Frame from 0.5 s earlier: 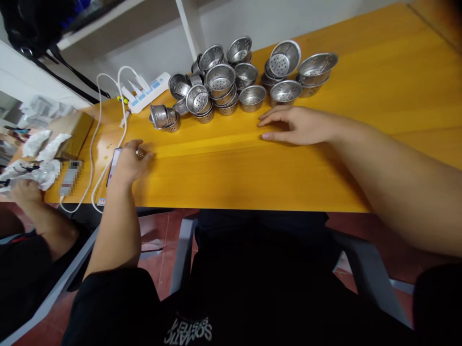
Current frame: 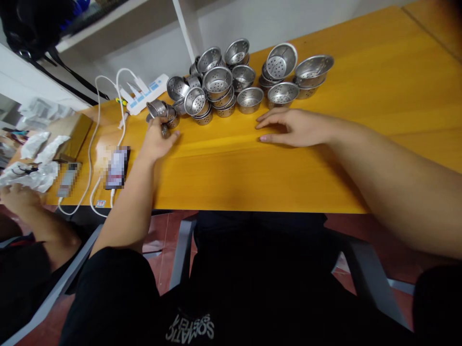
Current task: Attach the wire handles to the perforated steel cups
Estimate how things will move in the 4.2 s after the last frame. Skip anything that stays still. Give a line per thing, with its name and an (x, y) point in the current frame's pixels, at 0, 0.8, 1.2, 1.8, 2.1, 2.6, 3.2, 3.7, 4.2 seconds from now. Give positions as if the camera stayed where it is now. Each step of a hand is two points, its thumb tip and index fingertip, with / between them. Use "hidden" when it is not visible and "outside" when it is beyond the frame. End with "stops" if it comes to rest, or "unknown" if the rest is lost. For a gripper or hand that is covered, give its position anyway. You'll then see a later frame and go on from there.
perforated steel cup: (165, 130) (170, 114) (165, 119) stops
perforated steel cup: (151, 119) (151, 119) (149, 121) (129, 113) (159, 118) (219, 120) (228, 126) (235, 127) (236, 129)
perforated steel cup: (157, 110) (161, 96) stops
left hand: (178, 134)/(169, 121) (181, 121)/(171, 105) (155, 114)/(140, 108) (158, 100)/(154, 119) (145, 89)/(174, 105) (205, 73)/(233, 102) (212, 99)/(240, 116) (229, 107)/(244, 120) (249, 144)/(245, 118)
right hand: (266, 143)/(254, 128) (266, 143)/(254, 129) (266, 142)/(253, 128) (266, 143)/(253, 129) (265, 142)/(253, 129) (265, 142)/(253, 127) (254, 134)/(243, 113) (261, 151)/(254, 133) (257, 151)/(245, 124)

